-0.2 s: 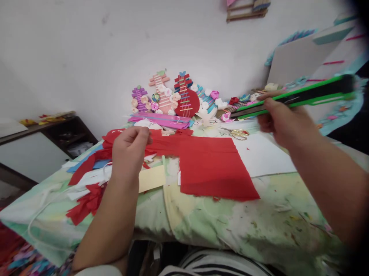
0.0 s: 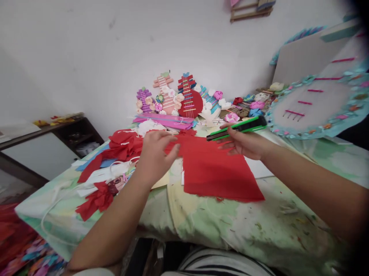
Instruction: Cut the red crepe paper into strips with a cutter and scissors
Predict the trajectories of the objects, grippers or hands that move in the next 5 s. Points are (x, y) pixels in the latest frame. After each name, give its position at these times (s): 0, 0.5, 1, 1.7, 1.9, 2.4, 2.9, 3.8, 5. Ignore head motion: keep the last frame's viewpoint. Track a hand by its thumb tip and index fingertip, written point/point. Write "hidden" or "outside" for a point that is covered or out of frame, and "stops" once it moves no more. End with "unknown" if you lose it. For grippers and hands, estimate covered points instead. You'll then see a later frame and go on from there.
green and black utility knife: (238, 128) (225, 125) (208, 133) (200, 135) (203, 134) (193, 135) (194, 131) (198, 137) (198, 135)
left hand: (178, 144)/(178, 142) (204, 143)/(204, 137) (210, 209)/(206, 181) (207, 195)/(203, 173) stops
right hand: (226, 128)/(222, 129) (205, 132)/(203, 131) (194, 137)/(192, 137) (190, 135)/(189, 139) (194, 135)/(190, 138) (183, 140)/(182, 140) (184, 135)/(183, 138) (183, 151)/(186, 151) (184, 148)/(185, 149)

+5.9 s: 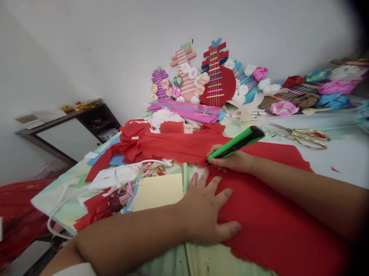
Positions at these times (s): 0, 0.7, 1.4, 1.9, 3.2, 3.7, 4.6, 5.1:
right hand: (208, 163)/(210, 160) (209, 163)/(212, 162) (210, 163)/(212, 163) (211, 164)/(212, 163) (211, 164)/(217, 165) (214, 161)/(213, 160) (214, 162)/(213, 162) (213, 164)/(214, 164)

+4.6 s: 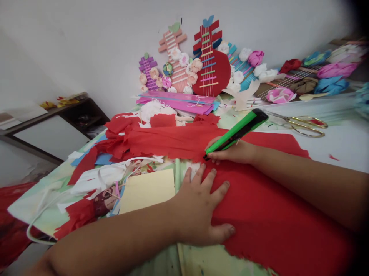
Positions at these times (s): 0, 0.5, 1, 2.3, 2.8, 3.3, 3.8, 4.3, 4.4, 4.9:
right hand: (208, 156)/(207, 156) (207, 158)/(208, 158) (209, 155)/(212, 157) (209, 158)/(212, 158) (210, 155)/(214, 158) (210, 158)/(214, 159) (212, 155)/(216, 158) (212, 157)/(216, 159) (212, 159)/(215, 160) (213, 155)/(219, 159)

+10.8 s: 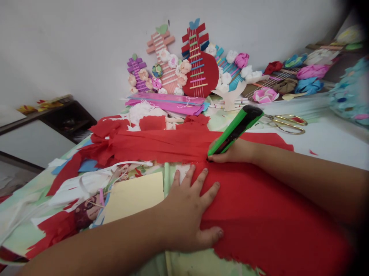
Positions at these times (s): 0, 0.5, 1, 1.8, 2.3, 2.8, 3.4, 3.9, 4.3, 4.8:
green and black utility knife: (235, 131) (237, 126) (239, 123) (240, 124) (236, 129) (246, 117) (244, 126) (246, 129) (242, 131) (247, 128)
right hand: (210, 159)/(212, 159) (212, 157)/(214, 157) (214, 155)/(215, 156) (216, 154)/(216, 156) (216, 159)/(218, 159) (217, 146)/(218, 144) (215, 149)/(222, 153) (214, 153)/(222, 156) stops

